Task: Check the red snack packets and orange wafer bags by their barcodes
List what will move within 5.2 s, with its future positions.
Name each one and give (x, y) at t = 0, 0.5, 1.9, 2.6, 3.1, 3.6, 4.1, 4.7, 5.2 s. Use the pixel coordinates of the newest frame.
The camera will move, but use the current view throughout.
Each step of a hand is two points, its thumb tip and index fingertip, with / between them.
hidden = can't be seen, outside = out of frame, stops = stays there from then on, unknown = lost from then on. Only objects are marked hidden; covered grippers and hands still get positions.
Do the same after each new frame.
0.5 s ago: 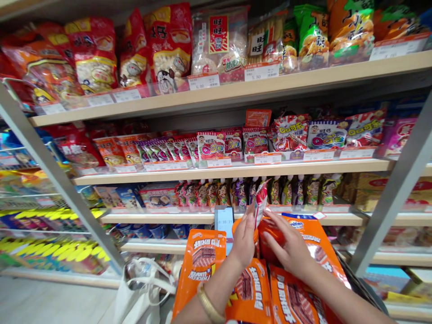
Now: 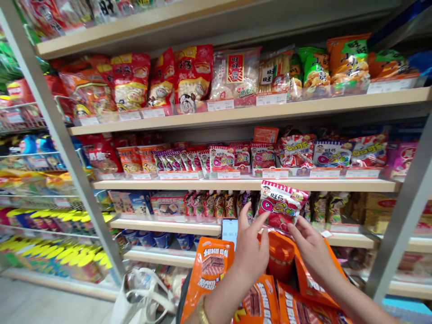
red and white snack packet: (281, 207) (243, 151) (267, 155) stops
orange Ovaltine wafer bag: (265, 136) (265, 136) (264, 133) (264, 134) (263, 132) (268, 136) (284, 201) (279, 219) (279, 219)
left hand: (265, 229)/(271, 212) (233, 167)/(241, 159) (261, 131)/(259, 129) (257, 131)/(255, 132) (253, 131)/(250, 129) (256, 134)/(252, 132) (271, 231)/(264, 218) (267, 239)/(261, 230) (266, 239)/(262, 231)
right hand: (285, 222)/(279, 212) (257, 158)/(252, 158) unknown

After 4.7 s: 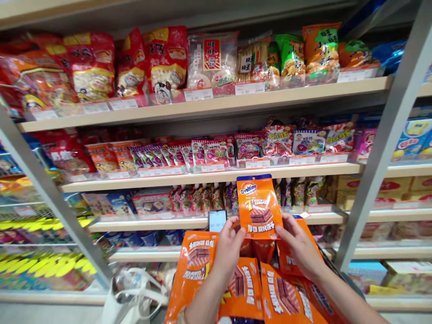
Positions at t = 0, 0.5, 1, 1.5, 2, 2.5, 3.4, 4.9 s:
orange Ovaltine wafer bag: (259, 207) (259, 207) (259, 207) (259, 207) (261, 213) (261, 222) (259, 221) (243, 226)
left hand: (248, 227)/(244, 219) (248, 227)/(245, 220) (247, 227)/(245, 220) (247, 226)/(246, 220) (251, 234)/(250, 217) (250, 233)/(251, 218) (246, 227)/(246, 214) (227, 245)/(232, 239)
right hand: (276, 226)/(273, 218) (276, 227)/(274, 220) (276, 226)/(274, 219) (277, 226)/(274, 220) (277, 232)/(274, 216) (272, 233)/(271, 219) (270, 236)/(271, 220) (274, 274)/(258, 260)

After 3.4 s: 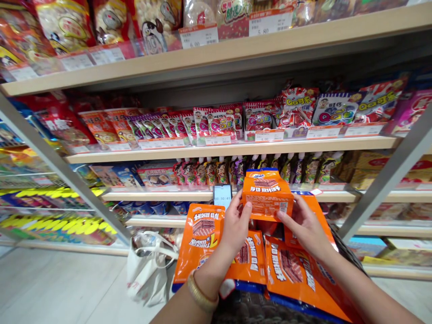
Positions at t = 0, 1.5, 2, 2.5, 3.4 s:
orange Ovaltine wafer bag: (267, 195) (249, 200) (249, 204) (258, 206) (274, 197)
left hand: (252, 201)/(252, 189) (231, 217)/(236, 211) unknown
right hand: (277, 210)/(279, 195) (280, 245)/(265, 233) (280, 249)/(264, 238) (285, 225)/(274, 205) (297, 198)/(300, 175)

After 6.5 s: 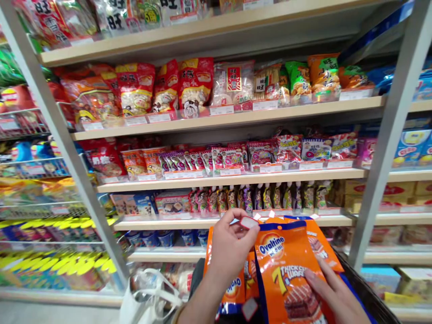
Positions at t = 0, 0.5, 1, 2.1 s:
orange Ovaltine wafer bag: (290, 274) (303, 265) (306, 266) (322, 256)
small white sticker with red border: (249, 222) (275, 202) (272, 203) (296, 199)
left hand: (261, 229)/(247, 221) (278, 260)/(260, 223) (304, 307)/(279, 250) (309, 279)/(294, 240)
right hand: (308, 265)/(302, 254) (318, 252)/(306, 245) (336, 264)/(327, 244) (366, 286)/(341, 262)

